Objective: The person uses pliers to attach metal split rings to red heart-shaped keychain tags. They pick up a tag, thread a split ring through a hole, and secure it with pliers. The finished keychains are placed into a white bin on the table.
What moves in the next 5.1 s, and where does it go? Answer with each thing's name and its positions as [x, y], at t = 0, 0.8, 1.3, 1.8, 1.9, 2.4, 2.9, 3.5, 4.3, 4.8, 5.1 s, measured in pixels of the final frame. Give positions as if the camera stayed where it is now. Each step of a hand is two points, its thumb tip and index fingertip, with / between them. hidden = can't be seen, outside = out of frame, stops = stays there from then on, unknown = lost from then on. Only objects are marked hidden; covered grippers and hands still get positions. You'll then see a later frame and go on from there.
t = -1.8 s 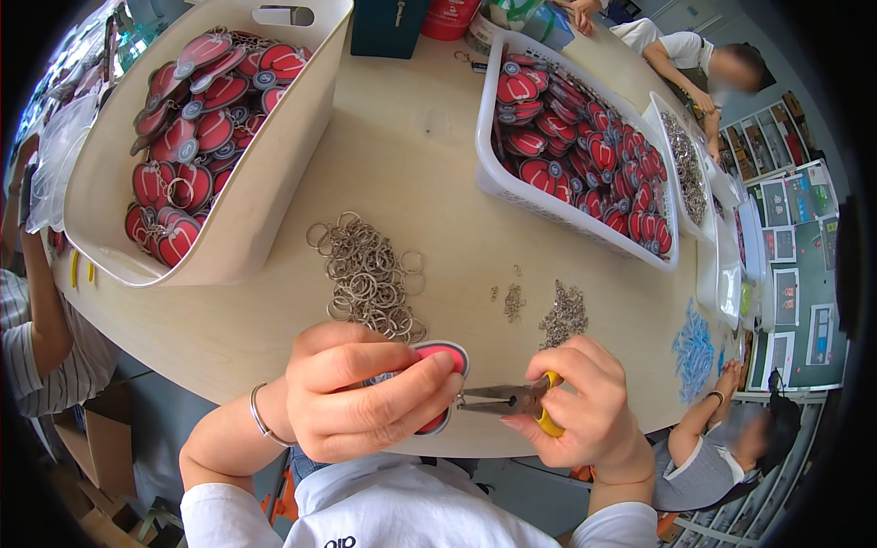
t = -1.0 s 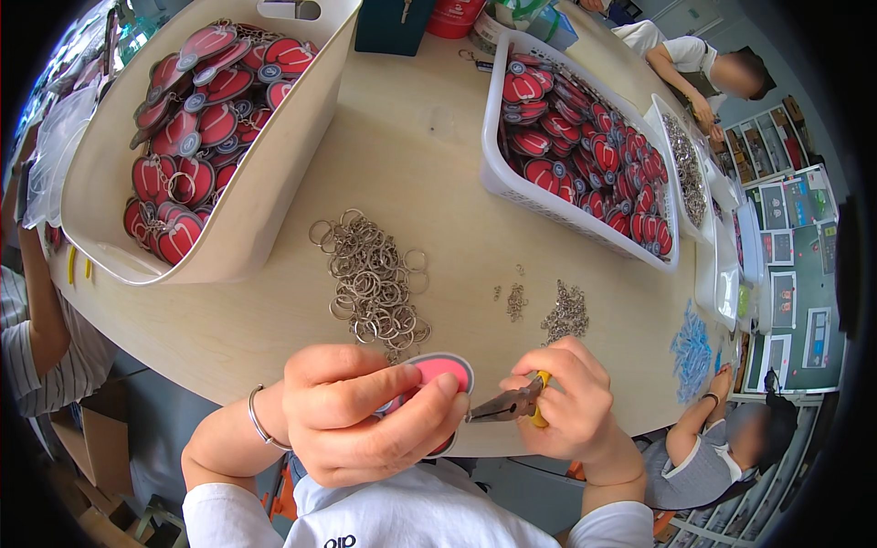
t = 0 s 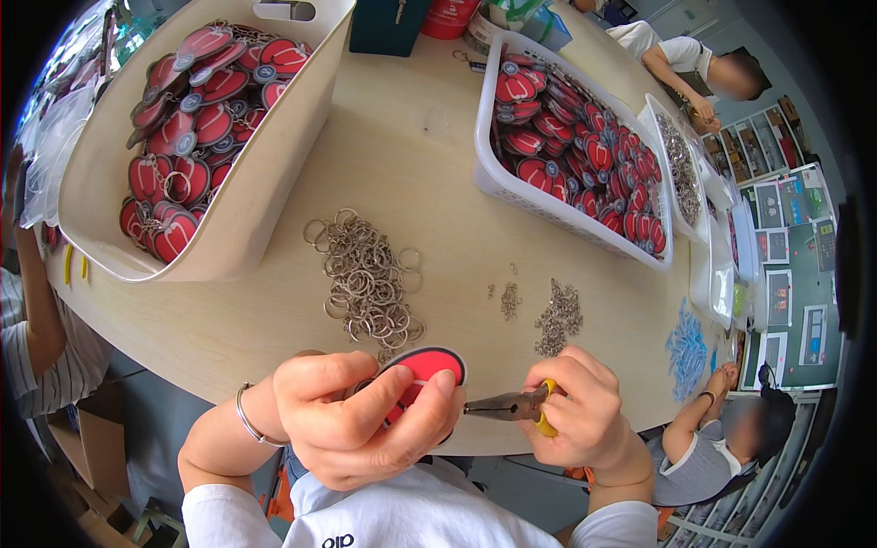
yellow-handled pliers: [528, 404] [524, 389] [523, 388] [618, 159] [601, 152] [599, 264] [532, 271] [529, 273] [513, 278] [526, 289] [510, 271]
red heart keychain tag: [422, 384] [443, 371] [445, 370] [141, 19] [162, 6] [217, 56] stops
red heart keychain tag: hidden hidden hidden hidden hidden [541, 264] [473, 277] [482, 313] [471, 325] [463, 311] [424, 276]
small metal jump ring: hidden hidden hidden hidden hidden hidden hidden [506, 313] [496, 328] [482, 304] [462, 276]
left hand: [407, 377]/[437, 390] [414, 362]/[448, 349] [408, 365]/[442, 346] [144, 16]/outside [171, 1]/outside [532, 278]/[521, 241] [480, 276]/[479, 279] [485, 320]/[495, 309] [483, 337]/[486, 324] [459, 311]/[473, 298] [439, 277]/[445, 262]
right hand: [524, 417]/[551, 414] [508, 439]/[511, 426] [497, 430]/[528, 419] [594, 177]/[612, 174] [589, 168]/[606, 166] [557, 274]/[564, 289] [517, 306]/[524, 295] [515, 321]/[529, 314] [505, 326]/[512, 317] [487, 312]/[504, 303] [466, 309]/[478, 298]

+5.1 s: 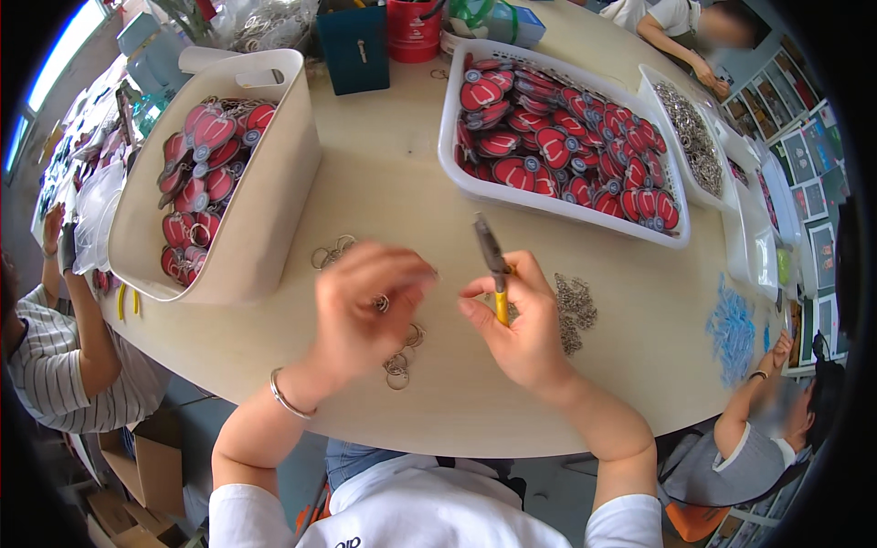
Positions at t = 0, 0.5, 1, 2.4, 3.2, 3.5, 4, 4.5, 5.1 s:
yellow-handled pliers: [497, 271] [442, 292] [477, 286] [537, 276] [542, 286] [536, 283] [541, 278] [543, 315] [526, 358]
red heart keychain tag: [404, 285] [374, 252] [398, 269] [471, 339] [472, 342] [476, 348] [480, 352] [467, 354] [431, 355]
metal split ring with chain: hidden hidden hidden [497, 331] [498, 346] [493, 343] [497, 342] [465, 340] [446, 349]
small metal jump ring: [438, 281] [386, 234] [414, 251] [487, 330] [483, 335] [485, 340] [487, 343] [469, 350] [443, 358]
left hand: [420, 285]/[420, 270] [385, 248]/[378, 236] [408, 264]/[403, 252] [473, 344]/[473, 329] [468, 345]/[469, 331] [472, 351]/[474, 337] [468, 357]/[473, 337] [429, 348]/[452, 328] [408, 353]/[426, 344]
right hand: [458, 313]/[468, 302] [432, 336]/[446, 321] [469, 334]/[481, 315] [499, 337]/[503, 327] [500, 355]/[505, 343] [497, 353]/[502, 339] [502, 348]/[504, 336] [500, 378]/[532, 351] [508, 386]/[552, 369]

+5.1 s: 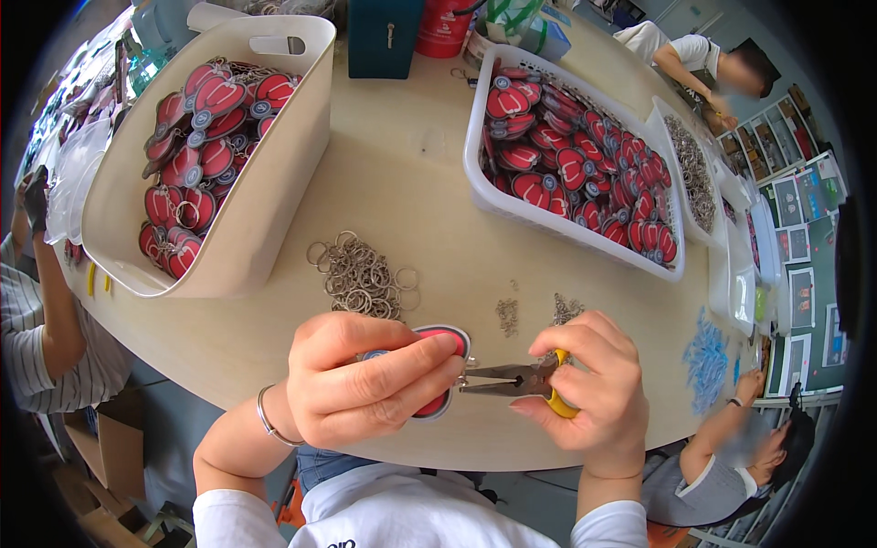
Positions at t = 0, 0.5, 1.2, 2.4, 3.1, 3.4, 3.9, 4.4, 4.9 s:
yellow-handled pliers: [534, 379] [528, 388] [526, 394] [700, 242] [544, 284] [518, 305] [536, 312] [557, 317] [540, 310]
red heart keychain tag: [430, 367] [427, 376] [422, 374] [194, 103] [201, 190] stops
red heart keychain tag: hidden hidden hidden hidden [466, 283] [441, 286] [475, 341] [484, 343] [473, 340]
metal split ring with chain: [466, 370] [454, 393] hidden hidden hidden hidden hidden hidden hidden
left hand: [422, 370]/[448, 365] [424, 386]/[446, 377] [411, 372]/[434, 379] [195, 73]/[205, 31] [471, 285]/[475, 279] [450, 287]/[454, 269] [479, 343]/[489, 332] [489, 342]/[496, 338] [480, 346]/[483, 318]
right hand: [513, 405]/[561, 393] [524, 404]/[561, 396] [537, 397]/[556, 398] [681, 237]/[688, 232] [520, 319]/[524, 309] [516, 334]/[522, 327] [503, 333]/[508, 330] [498, 342]/[509, 329] [502, 341]/[513, 334]

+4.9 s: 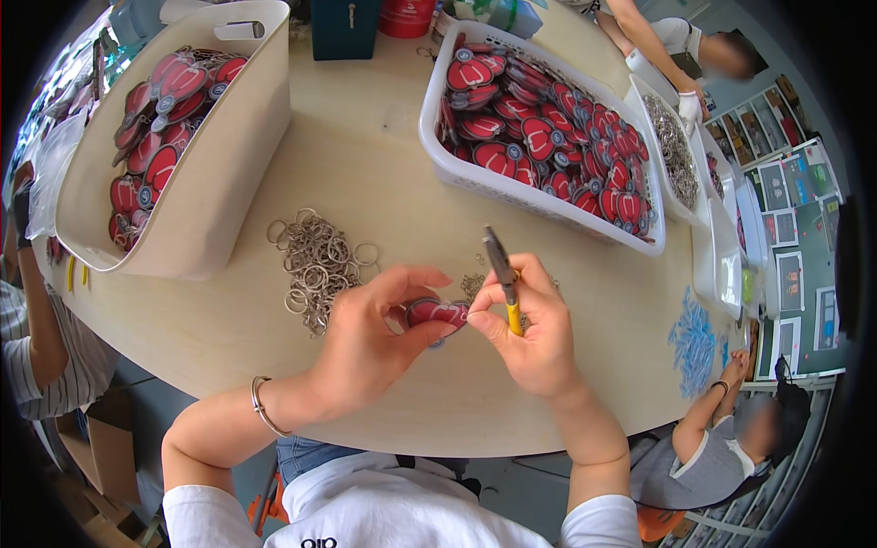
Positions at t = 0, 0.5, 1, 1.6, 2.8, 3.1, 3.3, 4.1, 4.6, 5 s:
yellow-handled pliers: [507, 284] [494, 291] [493, 282] [516, 308] [491, 272] [404, 237] [390, 239] [536, 222] [529, 230] [528, 231]
red heart keychain tag: [436, 316] [429, 323] [437, 329] [441, 330] [339, 229] [316, 215] [312, 218] [398, 282] [411, 291] [411, 291]
metal split ring with chain: hidden hidden hidden hidden hidden hidden hidden [450, 259] [449, 274] [449, 278]
small metal jump ring: [467, 316] [458, 324] [461, 328] [461, 324] [356, 211] [335, 194] [334, 193] [423, 269] [433, 277] [431, 277]
left hand: [444, 322]/[445, 293] [441, 337]/[446, 317] [441, 335]/[440, 323] [433, 339]/[449, 319] [351, 238]/[351, 222] [331, 215]/[326, 199] [328, 214]/[322, 197] [408, 284]/[411, 270] [413, 294]/[417, 278] [414, 293]/[416, 276]
right hand: [467, 317]/[478, 310] [461, 327]/[474, 319] [461, 325]/[470, 317] [465, 327]/[478, 319] [452, 311]/[462, 296] [393, 283]/[402, 261] [380, 270]/[388, 251] [462, 276]/[480, 262] [448, 300]/[467, 284] [447, 304]/[466, 287]

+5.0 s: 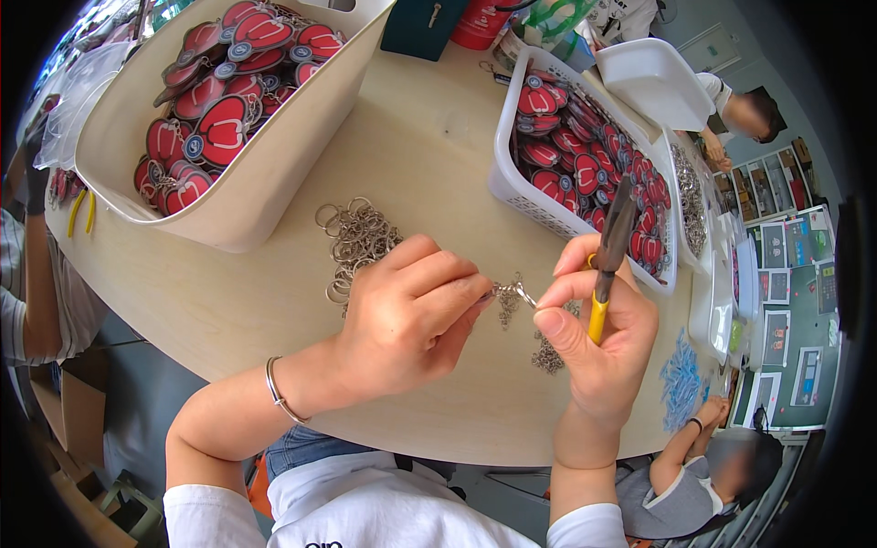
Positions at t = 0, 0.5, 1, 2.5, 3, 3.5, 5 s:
yellow-handled pliers: [607, 263] [584, 329] [541, 365] [541, 384] [538, 386] [671, 252] [532, 256]
red heart keychain tag: [473, 299] [479, 296] [467, 321] [466, 332] [455, 331] [234, 0] [239, 23]
metal split ring with chain: [521, 292] [495, 300] [496, 355] [494, 373] [364, 193] [247, 25] hidden
small metal jump ring: [495, 288] [496, 319] [497, 354] [495, 373] hidden hidden hidden
left hand: [471, 301]/[485, 286] [458, 305]/[490, 289] [439, 337]/[491, 338] [427, 335]/[483, 355] [430, 337]/[478, 349] outside [475, 250]/[467, 245]
right hand: [530, 316]/[542, 303] [527, 365]/[560, 344] [519, 384]/[561, 380] [516, 398]/[566, 398] [516, 403]/[558, 400] [639, 257]/[655, 256] [517, 286]/[527, 280]

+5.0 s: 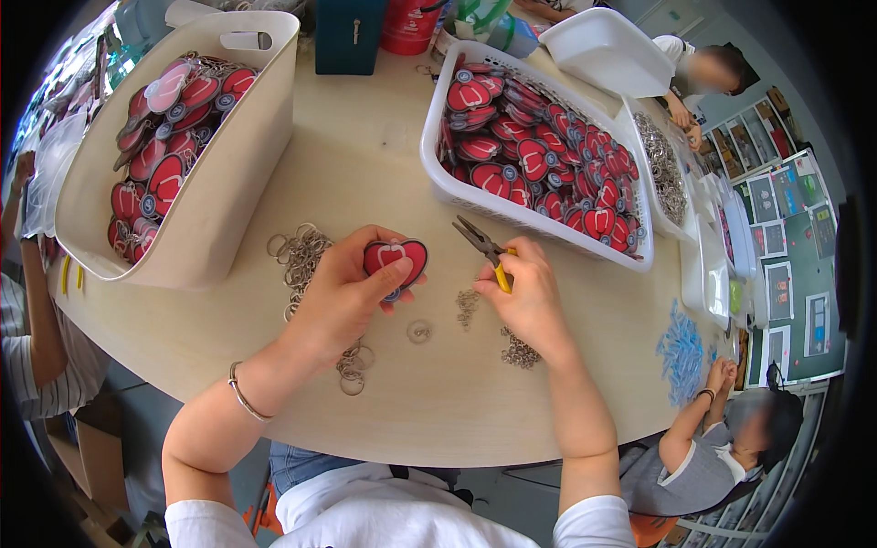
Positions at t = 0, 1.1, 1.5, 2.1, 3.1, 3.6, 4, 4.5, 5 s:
yellow-handled pliers: [492, 252] [496, 274] [493, 277] [495, 305] [428, 298] [425, 314] [511, 266] [526, 276] [512, 286]
red heart keychain tag: [395, 263] [428, 323] [431, 326] [442, 347] [377, 280] [380, 286] [422, 321] [458, 360] [468, 367]
metal split ring with chain: [419, 332] [419, 332] [419, 332] [419, 332] [419, 332] [417, 346] [462, 311] [498, 352] [480, 370]
small metal jump ring: hidden [455, 316] [459, 326] [457, 341] [404, 262] [408, 266] [444, 305] [478, 350] [487, 357]
left hand: [413, 258]/[411, 253] [444, 332]/[439, 319] [446, 338]/[442, 324] [429, 350]/[448, 337] [386, 278]/[390, 266] [392, 281]/[395, 263] [424, 319]/[434, 306] [452, 359]/[467, 344] [458, 369]/[473, 350]
right hand: [481, 285]/[489, 277] [461, 320]/[462, 317] [467, 325]/[469, 325] [464, 344]/[479, 333] [426, 341]/[432, 323] [426, 353]/[429, 335] [470, 311]/[483, 302] [532, 340]/[513, 332] [522, 359]/[504, 350]

